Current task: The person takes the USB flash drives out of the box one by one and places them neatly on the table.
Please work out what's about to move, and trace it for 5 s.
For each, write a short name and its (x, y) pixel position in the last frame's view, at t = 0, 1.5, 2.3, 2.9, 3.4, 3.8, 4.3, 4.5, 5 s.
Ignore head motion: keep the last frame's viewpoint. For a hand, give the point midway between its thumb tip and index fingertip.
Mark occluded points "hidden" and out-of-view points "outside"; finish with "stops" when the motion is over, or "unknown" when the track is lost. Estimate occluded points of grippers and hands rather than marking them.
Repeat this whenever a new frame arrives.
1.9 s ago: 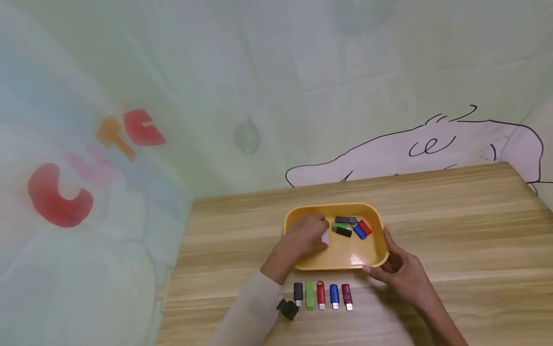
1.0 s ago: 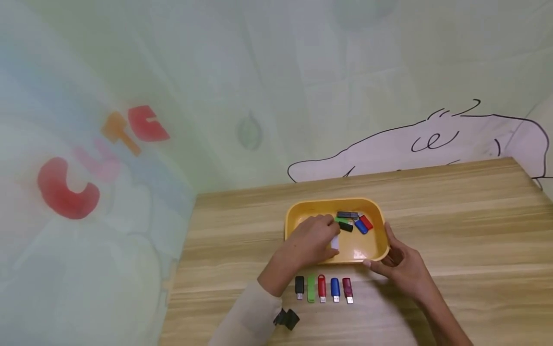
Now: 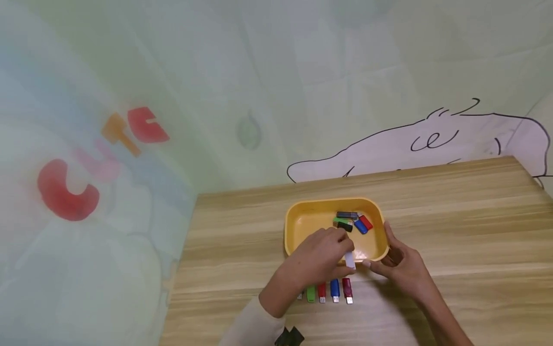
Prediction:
white USB flash drive: (349, 259) (359, 280) (363, 290) (364, 293) (363, 295) (364, 296) (363, 294) stops
left hand: (341, 259) (353, 280) (354, 290) (352, 292) (353, 293) (353, 294) (353, 293) (356, 290) (351, 263)

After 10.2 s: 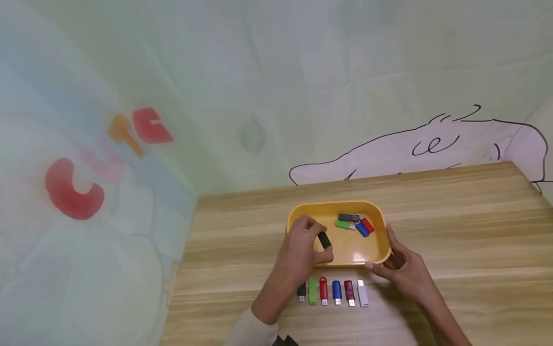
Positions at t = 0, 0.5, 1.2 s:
black USB flash drive: (324, 239) (323, 251) (309, 269)
left hand: (317, 239) (318, 250) (303, 269)

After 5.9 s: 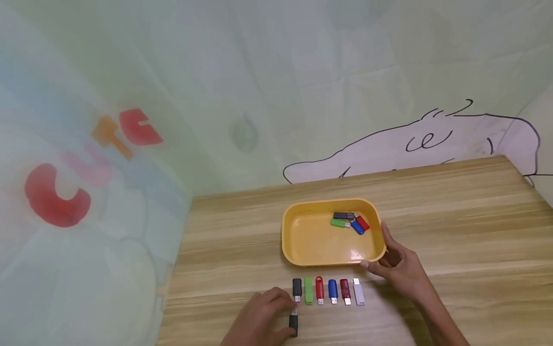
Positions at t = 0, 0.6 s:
left hand: (287, 317) (283, 275)

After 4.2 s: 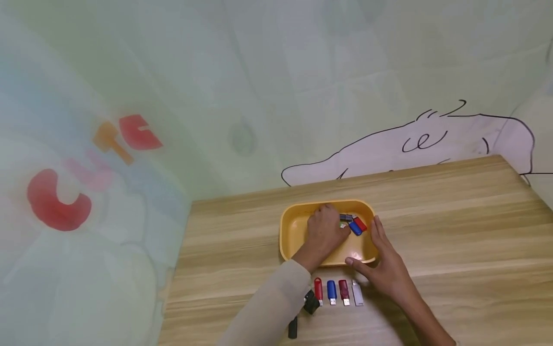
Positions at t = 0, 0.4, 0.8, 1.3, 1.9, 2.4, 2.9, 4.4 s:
green USB flash drive: (342, 226) (338, 228) (335, 230) (330, 230) (321, 232) (316, 239) (308, 249) (299, 282)
left hand: (328, 221) (325, 222) (324, 226) (321, 229) (311, 234) (308, 241) (301, 250) (294, 282)

